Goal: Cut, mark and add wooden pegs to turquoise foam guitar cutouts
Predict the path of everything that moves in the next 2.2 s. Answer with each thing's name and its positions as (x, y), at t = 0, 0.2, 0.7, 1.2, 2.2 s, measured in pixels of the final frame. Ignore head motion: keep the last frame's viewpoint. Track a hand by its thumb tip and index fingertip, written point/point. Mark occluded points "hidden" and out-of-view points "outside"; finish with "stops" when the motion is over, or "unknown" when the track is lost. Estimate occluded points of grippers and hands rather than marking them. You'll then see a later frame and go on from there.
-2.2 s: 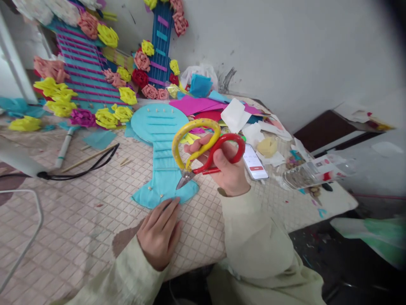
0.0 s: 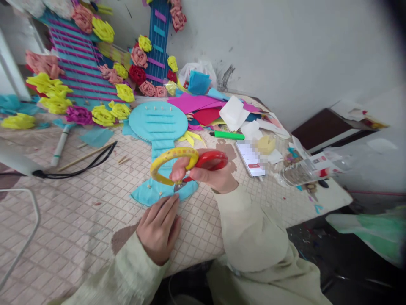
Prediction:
scissors with red and yellow handles: (187, 169) (187, 168) (209, 157) (217, 150) (227, 163)
left hand: (178, 217)/(182, 201) (178, 217)/(181, 201) (178, 216)/(181, 201) (172, 226)/(182, 213) (121, 161)/(121, 163)
right hand: (190, 174)/(179, 173) (189, 175)/(178, 173) (227, 148)/(216, 140) (231, 143)/(233, 141) (244, 184)/(238, 173)

